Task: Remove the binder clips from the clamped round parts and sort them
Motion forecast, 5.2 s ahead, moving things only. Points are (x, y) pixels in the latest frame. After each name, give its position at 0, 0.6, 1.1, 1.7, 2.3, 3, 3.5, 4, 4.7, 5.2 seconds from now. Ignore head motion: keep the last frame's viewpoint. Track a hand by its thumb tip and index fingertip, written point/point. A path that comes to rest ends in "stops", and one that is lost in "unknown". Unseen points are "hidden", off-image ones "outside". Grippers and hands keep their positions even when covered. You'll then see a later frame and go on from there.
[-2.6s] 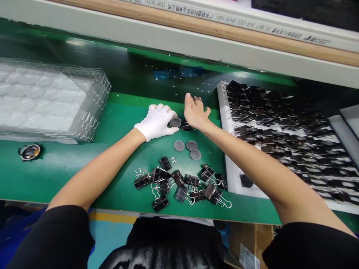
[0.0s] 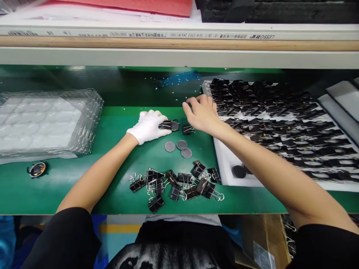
round part with gray disc cover: (174, 126) (179, 129) (183, 129) (183, 125) (245, 137) (245, 138) hidden hidden hidden hidden
black binder clip: (167, 126) (172, 129) (176, 129) (176, 124) (234, 138) (235, 138) hidden hidden hidden hidden
black binder clip: (187, 130) (188, 130) (189, 129) (190, 125) (254, 136) (253, 137) hidden hidden hidden hidden
round black and copper part: hidden hidden hidden hidden (157, 131) (157, 131) (156, 132) (168, 129) (170, 130) (162, 131)
dark gray disc: hidden hidden hidden (251, 167) (251, 167) (251, 167) (249, 166) (190, 137) (169, 129) (162, 131)
black binder clip: (158, 176) (158, 176) (158, 176) (158, 176) (158, 176) (158, 176) (158, 176) (158, 176) (158, 176) (166, 150)
left hand: (170, 130)/(166, 123) (175, 133)/(172, 126) (178, 134)/(174, 127) (176, 115)/(168, 127) (159, 113)/(162, 117) (159, 115)/(162, 119) (160, 129)/(160, 114) (163, 134)/(161, 127) (170, 138)/(173, 121) (163, 136)/(169, 121)
right hand: (181, 104)/(186, 107) (190, 100)/(188, 98) (190, 99)/(188, 100) (186, 124)/(185, 120) (250, 138)/(242, 133) (245, 138)/(241, 136) (254, 166)/(248, 162) (196, 138)/(189, 139) (173, 144)/(168, 143) (165, 156)/(162, 147)

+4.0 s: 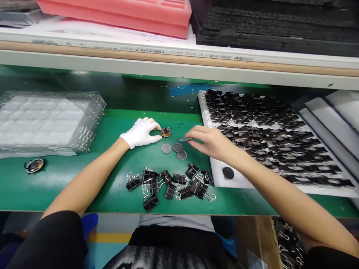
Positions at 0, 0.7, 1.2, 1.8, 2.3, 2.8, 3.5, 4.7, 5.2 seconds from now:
dark gray disc: (185, 139) (167, 132) (160, 133) (160, 132) (164, 130) (171, 131) (165, 129) (168, 128) (169, 129)
black binder clip: (153, 176) (153, 176) (163, 151) (177, 129) (178, 132) (180, 133) (170, 126) (162, 127) (163, 129)
black binder clip: (192, 171) (192, 171) (192, 171) (192, 171) (192, 171) (192, 171) (192, 171) (192, 171) (177, 130)
left hand: (161, 137)/(159, 131) (167, 141)/(171, 126) (160, 138)/(167, 125) (163, 137)/(160, 129) (169, 136)/(161, 129) (176, 137)/(166, 130) (171, 133)/(166, 119) (165, 132)/(162, 125) (165, 133)/(161, 127)
right hand: (191, 140)/(185, 142) (170, 146)/(166, 145) (162, 156)/(159, 147) (172, 135)/(183, 133) (171, 107)/(173, 107) (180, 107)/(179, 108) (182, 150)/(193, 152) (173, 111)/(179, 110) (176, 105)/(176, 103)

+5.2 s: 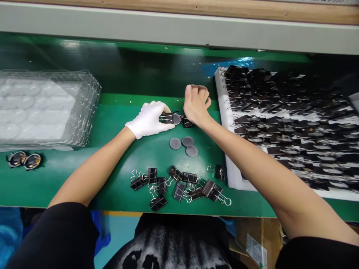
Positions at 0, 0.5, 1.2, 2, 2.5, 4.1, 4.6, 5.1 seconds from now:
round black and copper part: (177, 120) (183, 121) (180, 121) (182, 127) (265, 151) hidden hidden hidden
dark gray disc: (177, 119) (183, 120) (180, 119) (182, 125) (265, 149) hidden hidden hidden
black binder clip: (169, 118) (176, 120) (172, 119) (175, 126) (249, 150) hidden hidden hidden
black binder clip: (187, 121) (189, 121) (187, 119) (189, 126) (270, 147) hidden hidden hidden
round black and copper part: (33, 161) (33, 161) (33, 161) (33, 161) (33, 161) (33, 161) (33, 165) (133, 140)
round black and copper part: (17, 158) (17, 158) (17, 158) (17, 158) (17, 158) (17, 158) (22, 163) (128, 144)
left hand: (171, 124)/(167, 116) (178, 126)/(174, 116) (173, 106)/(169, 121) (175, 112)/(170, 128) (177, 112)/(178, 121) (128, 153)/(132, 144) (46, 164)/(20, 153) (138, 146)/(134, 132)
right hand: (187, 87)/(186, 84) (197, 88)/(191, 88) (185, 121)/(185, 114) (187, 129)/(184, 121) (273, 156)/(267, 148) unknown

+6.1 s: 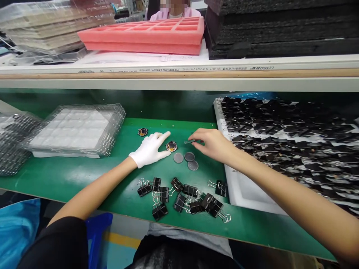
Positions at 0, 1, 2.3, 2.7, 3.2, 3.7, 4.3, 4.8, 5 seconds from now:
round black and copper part: (172, 146) (181, 139) (178, 138) (182, 137) (176, 138) (175, 141) (179, 139) (180, 142) (183, 143)
dark gray disc: (189, 141) (181, 139) (180, 137) (184, 137) (178, 137) (177, 140) (181, 138) (182, 141) (184, 143)
black binder clip: (221, 188) (221, 188) (192, 139) (192, 139) (182, 134) (175, 133) (174, 137) (176, 141) (178, 143)
black binder clip: (177, 184) (177, 184) (177, 184) (177, 184) (177, 184) (191, 148) (190, 142) stops
left hand: (170, 152)/(170, 134) (179, 140)/(178, 136) (182, 143)/(178, 135) (186, 142)/(183, 134) (182, 141)/(174, 128) (177, 147)/(179, 127) (177, 142)/(177, 131) (178, 146)/(176, 139) (181, 147)/(178, 140)
right hand: (194, 142)/(188, 143) (226, 188)/(217, 189) (190, 114)/(189, 115) (195, 114)/(193, 115) (173, 142)/(173, 138) (195, 148)/(186, 153) (196, 131)/(186, 128) (191, 118)/(191, 119) (192, 118)/(191, 120)

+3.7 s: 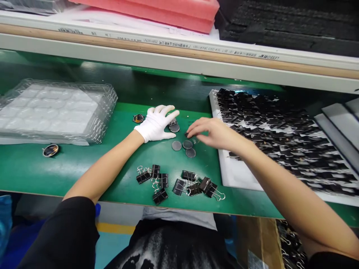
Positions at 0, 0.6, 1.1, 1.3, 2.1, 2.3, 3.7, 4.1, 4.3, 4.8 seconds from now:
round black and copper part: (174, 129) (178, 127) (179, 130) (181, 132) (182, 130) (184, 126) (265, 162) (262, 160) (262, 161) hidden
dark gray disc: (174, 128) (178, 126) (179, 130) (181, 132) (182, 129) (185, 125) (265, 162) (262, 159) (262, 160) hidden
black binder clip: (172, 121) (170, 125) (172, 129) (174, 131) (176, 130) (180, 125) (253, 161) (247, 159) (249, 160) hidden
black binder clip: (190, 135) (188, 130) (188, 131) (188, 132) (188, 130) (190, 126) (276, 165) (272, 162) (272, 163) hidden
left hand: (174, 135)/(177, 115) (173, 130)/(173, 120) (174, 135)/(172, 128) (177, 135)/(174, 128) (179, 135)/(176, 127) (178, 122)/(175, 122) (180, 119)/(180, 125) (181, 120)/(181, 126) (181, 120)/(181, 126) (172, 116)/(172, 118)
right hand: (195, 135)/(185, 140) (194, 119)/(185, 116) (189, 107)/(187, 108) (189, 107)/(187, 110) (189, 107)/(188, 111) (191, 100)/(181, 110) (255, 164)/(252, 160) (255, 165)/(251, 159) (252, 166)/(251, 158) (243, 177)/(245, 161)

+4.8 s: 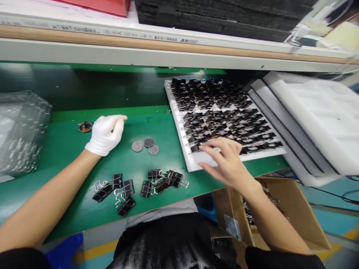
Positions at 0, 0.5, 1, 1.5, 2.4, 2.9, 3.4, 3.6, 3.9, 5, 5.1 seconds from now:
round black and copper part: (86, 127) (91, 131) (97, 134) (114, 138) (116, 139) (119, 132) (127, 126) (130, 128) (131, 128) (137, 129) (136, 128)
gray disc: (137, 146) (137, 146) (137, 146) (119, 140) (115, 138) (119, 131) (127, 126) (129, 127) (131, 127) (136, 128) (136, 128)
black binder clip: (171, 178) (171, 178) (171, 178) (171, 178) (158, 174) (149, 133) (142, 127) (142, 125) (143, 127) stops
left hand: (121, 119)/(125, 119) (80, 98)/(103, 113) (105, 141)/(101, 127) (114, 144)/(112, 127) (117, 144)/(120, 135) (119, 137)/(124, 124) (130, 130)/(124, 125) (131, 132)/(127, 125) (132, 132)/(127, 126) (140, 133)/(134, 126) (139, 133)/(134, 127)
right hand: (198, 161)/(196, 147) (153, 190)/(144, 167) (151, 162)/(140, 155) (120, 145)/(114, 141) (153, 179)/(147, 175) (147, 129)/(149, 123) (136, 123)/(149, 123) (124, 93)/(132, 100) (133, 100)/(136, 105) (138, 100)/(141, 103) (138, 99)/(142, 104)

